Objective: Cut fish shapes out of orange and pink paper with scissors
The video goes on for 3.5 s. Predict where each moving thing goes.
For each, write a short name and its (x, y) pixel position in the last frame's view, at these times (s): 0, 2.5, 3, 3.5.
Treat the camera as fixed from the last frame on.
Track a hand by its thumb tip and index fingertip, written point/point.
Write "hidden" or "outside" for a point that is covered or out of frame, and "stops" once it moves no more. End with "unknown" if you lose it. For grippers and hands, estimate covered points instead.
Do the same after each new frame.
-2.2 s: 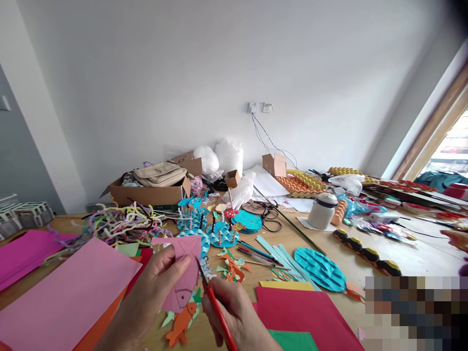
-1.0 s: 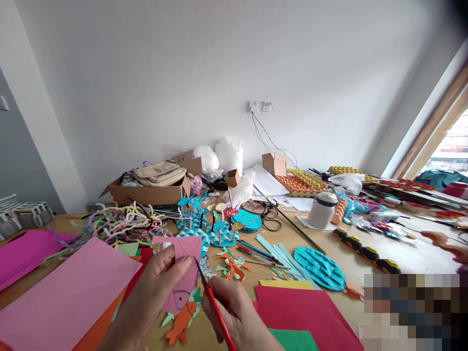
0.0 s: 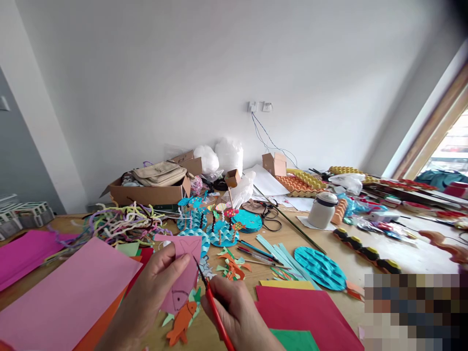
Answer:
pink paper with fish outline: (184, 273) (208, 276) stops
red-handled scissors: (210, 296) (228, 314) (226, 312) (228, 317)
left hand: (194, 253)/(192, 265) (206, 252)/(198, 264) stops
right hand: (202, 293)/(218, 312) (202, 281)/(187, 302) (203, 285)/(189, 315) (203, 280)/(187, 309)

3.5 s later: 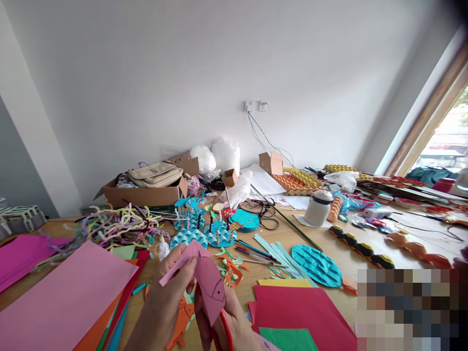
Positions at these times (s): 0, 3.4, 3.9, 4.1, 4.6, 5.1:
pink paper with fish outline: (205, 279) (207, 289) (207, 290) (206, 290) (207, 291) (208, 295)
red-handled scissors: (224, 320) (226, 335) (227, 338) (227, 338) (226, 341) (224, 344)
right hand: (199, 283)/(183, 313) (195, 300)/(188, 293) (198, 302)/(191, 295) (198, 299)/(188, 299) (193, 315)/(190, 294) (195, 304)/(190, 290)

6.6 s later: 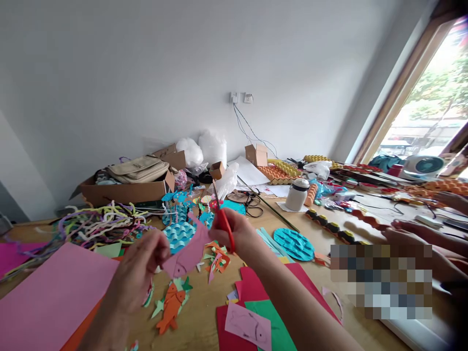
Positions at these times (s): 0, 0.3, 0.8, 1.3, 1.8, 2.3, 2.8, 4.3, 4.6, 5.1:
pink paper with fish outline: (189, 255) (185, 235) (173, 241) (148, 244) (143, 249) (148, 249) (150, 249) (156, 250) stops
red-handled scissors: (222, 218) (228, 218) (218, 232) (208, 251) (189, 276) (194, 276) (197, 276) (202, 279) stops
left hand: (165, 232)/(165, 253) (200, 248)/(194, 250) (193, 233)/(186, 255) (176, 231)/(176, 254) (174, 232)/(178, 245) (180, 235)/(180, 249) (181, 237)/(182, 249) (187, 244)/(186, 260) stops
right hand: (208, 235)/(214, 232) (211, 225)/(218, 224) (197, 235)/(208, 235) (192, 246)/(199, 259) (172, 269)/(187, 287) (180, 268)/(193, 289) (184, 272)/(196, 292) (192, 279)/(202, 293) stops

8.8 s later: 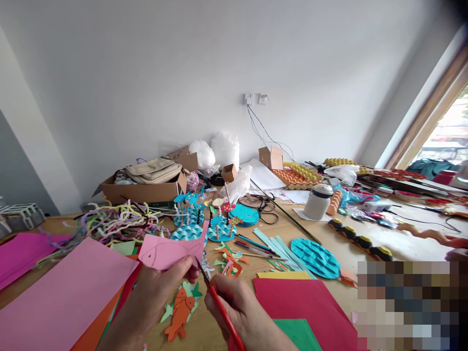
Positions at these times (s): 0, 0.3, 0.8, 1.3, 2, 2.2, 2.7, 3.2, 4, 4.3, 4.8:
pink paper with fish outline: (172, 252) (172, 252) (172, 253) (177, 250) (182, 264) (185, 263) (187, 270) (189, 270) (192, 285) stops
red-handled scissors: (214, 293) (214, 294) (213, 295) (217, 293) (217, 298) (218, 297) (222, 291) stops
left hand: (192, 259)/(196, 275) (193, 257)/(197, 273) (191, 258)/(196, 275) (178, 241)/(186, 248) (190, 265)/(193, 268) (194, 263)/(199, 271) (194, 254)/(192, 263) (197, 254)/(191, 266) (204, 257)/(196, 270) (203, 256)/(198, 269) (204, 257)/(199, 268)
right hand: (205, 293)/(220, 309) (204, 292)/(222, 311) (205, 290)/(222, 311) (210, 291)/(227, 307) (219, 293)/(227, 306) (219, 295)/(230, 308) (212, 289)/(227, 305) (216, 294)/(224, 306) (211, 286)/(211, 306) stops

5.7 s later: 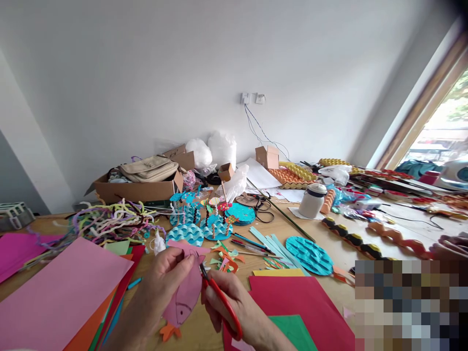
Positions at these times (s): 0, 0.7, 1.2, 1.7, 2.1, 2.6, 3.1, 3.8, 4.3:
pink paper with fish outline: (186, 284) (186, 283) (185, 283) (187, 285) (187, 285) (186, 287) (184, 288) (183, 291) (199, 281)
left hand: (200, 251)/(190, 269) (199, 255)/(194, 266) (196, 252)/(195, 266) (197, 255)/(195, 270) (197, 255)/(196, 269) (196, 256)/(185, 276) (194, 257)/(189, 275) (194, 259)/(192, 275) (216, 258)/(214, 265)
right hand: (202, 285)/(208, 307) (198, 286)/(211, 306) (202, 289)/(215, 306) (203, 288)/(212, 306) (203, 285)/(215, 305) (203, 290)/(212, 307) (203, 289)/(215, 306) (202, 290)/(212, 307) (210, 276)/(218, 297)

